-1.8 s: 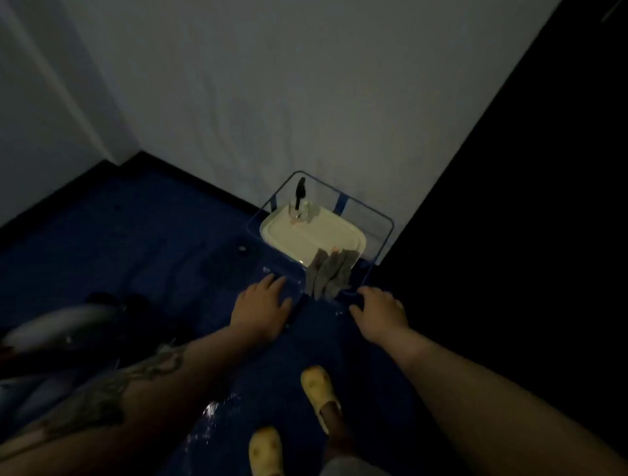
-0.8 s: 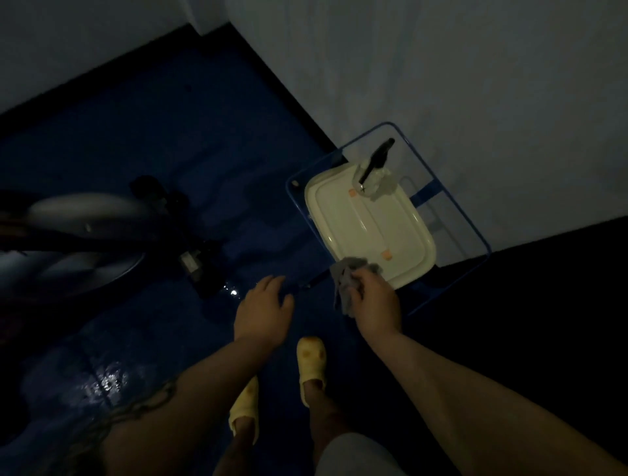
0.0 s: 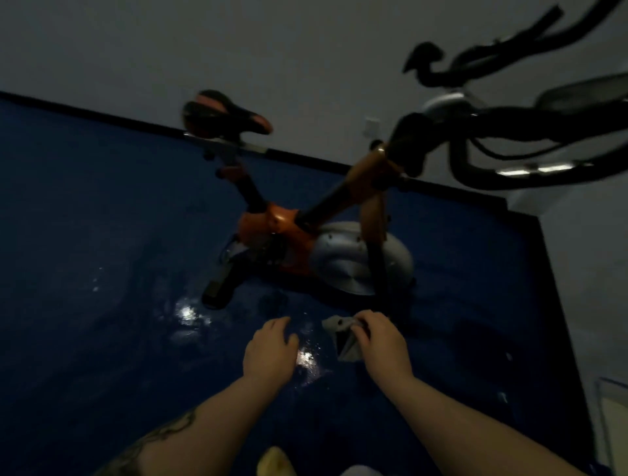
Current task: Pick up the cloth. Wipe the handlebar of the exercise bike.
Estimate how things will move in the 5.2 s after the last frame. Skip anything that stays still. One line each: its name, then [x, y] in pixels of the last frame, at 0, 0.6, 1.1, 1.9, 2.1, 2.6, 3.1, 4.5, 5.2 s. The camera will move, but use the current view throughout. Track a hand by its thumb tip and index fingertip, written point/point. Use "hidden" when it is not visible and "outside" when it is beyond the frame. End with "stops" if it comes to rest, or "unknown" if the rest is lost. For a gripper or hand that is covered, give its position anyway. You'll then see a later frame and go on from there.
gray cloth: [342, 337] [209, 247] [148, 186] [161, 106] [175, 91] [223, 79] [272, 87] [442, 61] [448, 63]
left hand: [294, 330]/[285, 312] [157, 249]/[156, 242] [106, 181]/[107, 179] [140, 94]/[147, 93] [156, 81]/[163, 80] [217, 62]/[226, 66] [273, 67]/[283, 72] [445, 37]/[457, 31] [452, 52]/[449, 58]
right hand: [355, 325]/[353, 326] [204, 230]/[206, 231] [144, 168]/[146, 171] [156, 92]/[160, 98] [172, 77]/[174, 82] [221, 63]/[219, 67] [273, 70]/[270, 74] [449, 24]/[451, 32] [454, 31]/[452, 39]

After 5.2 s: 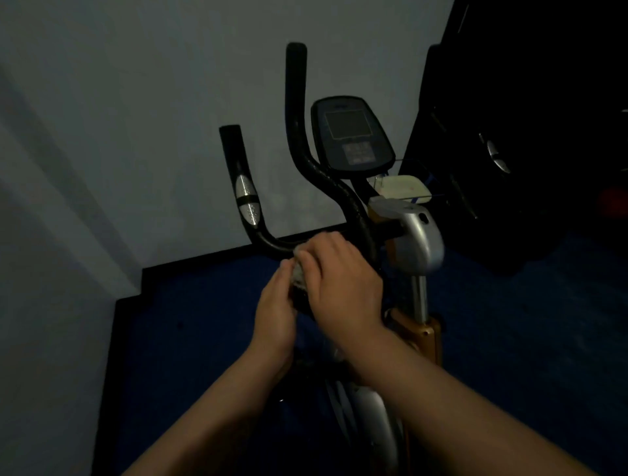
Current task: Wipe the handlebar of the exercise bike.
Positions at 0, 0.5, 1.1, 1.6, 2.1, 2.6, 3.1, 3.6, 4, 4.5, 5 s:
gray cloth: [298, 271] [321, 317] [359, 263] [374, 313] [366, 221] [334, 182] [342, 194] [311, 164] [296, 139] [295, 76] [300, 115]
left hand: [290, 261]/[318, 260] [288, 253]/[319, 253] [318, 244]/[339, 252] [319, 248]/[340, 257] [339, 253]/[333, 235] [335, 249]/[333, 234] [270, 154]/[269, 139] [252, 123]/[252, 149] stops
right hand: [307, 244]/[309, 250] [323, 296]/[327, 304] [361, 236]/[359, 243] [395, 277]/[383, 277] [352, 213]/[362, 217] [328, 156]/[338, 161] [328, 185]/[340, 186] [294, 139]/[307, 141] [283, 113]/[292, 113] [305, 38]/[309, 46] [300, 76]/[309, 78]

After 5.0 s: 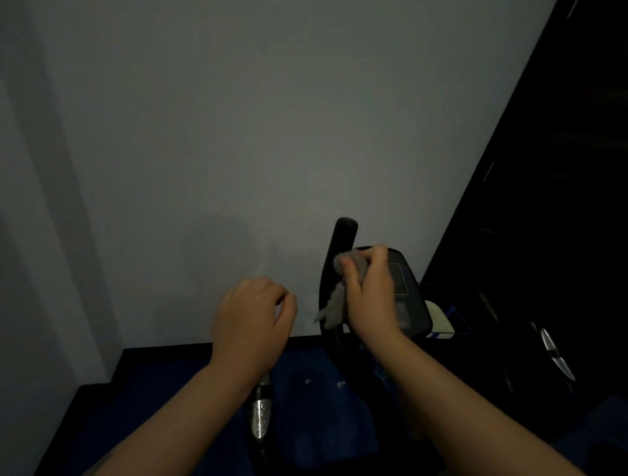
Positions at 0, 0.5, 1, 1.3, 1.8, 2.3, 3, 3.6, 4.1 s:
gray cloth: [339, 291] [328, 279] [326, 296] [363, 425] [402, 452] [353, 341] outside [415, 451] [404, 444]
left hand: [286, 292]/[282, 313] [287, 294]/[286, 306] [289, 299]/[289, 307] [289, 301]/[292, 308] [342, 420]/[349, 392] [355, 475]/[357, 439] outside/[352, 446] outside/[350, 455] outside/[351, 457]
right hand: [347, 251]/[356, 256] [308, 271]/[318, 265] [304, 286]/[318, 288] [334, 415]/[354, 411] [374, 395]/[393, 404] [338, 306]/[353, 315] outside [420, 407]/[424, 401] [413, 416]/[418, 423]

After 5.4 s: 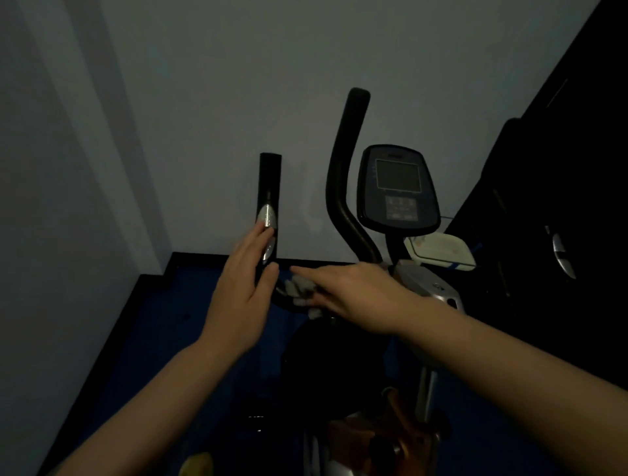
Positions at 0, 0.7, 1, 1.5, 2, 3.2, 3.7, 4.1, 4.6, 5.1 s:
gray cloth: [301, 291] [258, 283] [256, 230] [270, 138] [269, 199] [261, 226] [250, 200] [244, 255] [255, 258] [264, 215]
left hand: [274, 262]/[273, 225] [253, 218]/[269, 204] [249, 187]/[264, 171] [242, 152]/[265, 143] [239, 150]/[266, 147] [249, 153]/[271, 147] [242, 146]/[262, 145] [273, 184]/[292, 187] [289, 190]/[299, 200] [286, 152]/[307, 159]
right hand: [306, 295]/[287, 260] [260, 265]/[268, 268] [265, 213]/[271, 227] [272, 132]/[272, 140] [256, 200]/[280, 196] [277, 206]/[270, 229] [279, 167]/[279, 180] [266, 233]/[280, 249] [292, 248]/[278, 266] [285, 214]/[296, 211]

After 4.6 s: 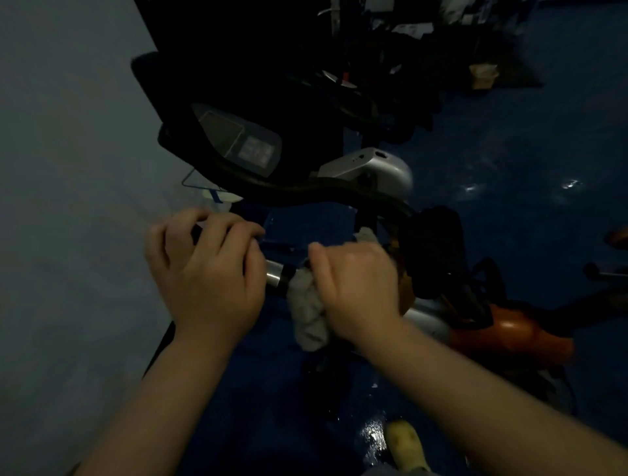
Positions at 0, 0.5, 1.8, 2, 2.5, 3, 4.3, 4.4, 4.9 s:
gray cloth: [308, 306] [237, 287] [345, 251] [343, 240] [353, 230] [264, 270] [352, 238] [356, 233] [352, 259]
left hand: [243, 229]/[251, 227] [192, 204]/[212, 185] [283, 233]/[270, 260] [284, 234]/[273, 258] [283, 235]/[272, 260] [199, 216]/[209, 204] [272, 233]/[284, 220] [272, 231]/[287, 219] [276, 245]/[295, 236]
right hand: [321, 252]/[326, 281] [256, 254]/[251, 243] [353, 237]/[369, 228] [357, 222]/[368, 227] [350, 238]/[362, 227] [273, 267]/[266, 245] [350, 246]/[383, 216] [357, 238]/[386, 216] [358, 248]/[359, 248]

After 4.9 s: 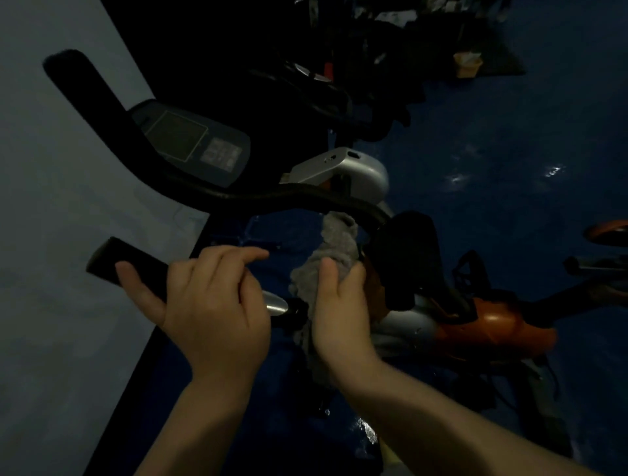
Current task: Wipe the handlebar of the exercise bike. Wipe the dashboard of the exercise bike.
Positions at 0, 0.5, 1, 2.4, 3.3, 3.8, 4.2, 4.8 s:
gray cloth: [322, 267] [358, 370] outside outside outside outside outside [578, 107]
left hand: [233, 260]/[255, 249] [305, 345]/[320, 311] outside outside outside outside outside [574, 130]/[564, 136]
right hand: [327, 256]/[331, 255] [370, 374]/[377, 381] outside outside outside outside outside [575, 103]/[569, 100]

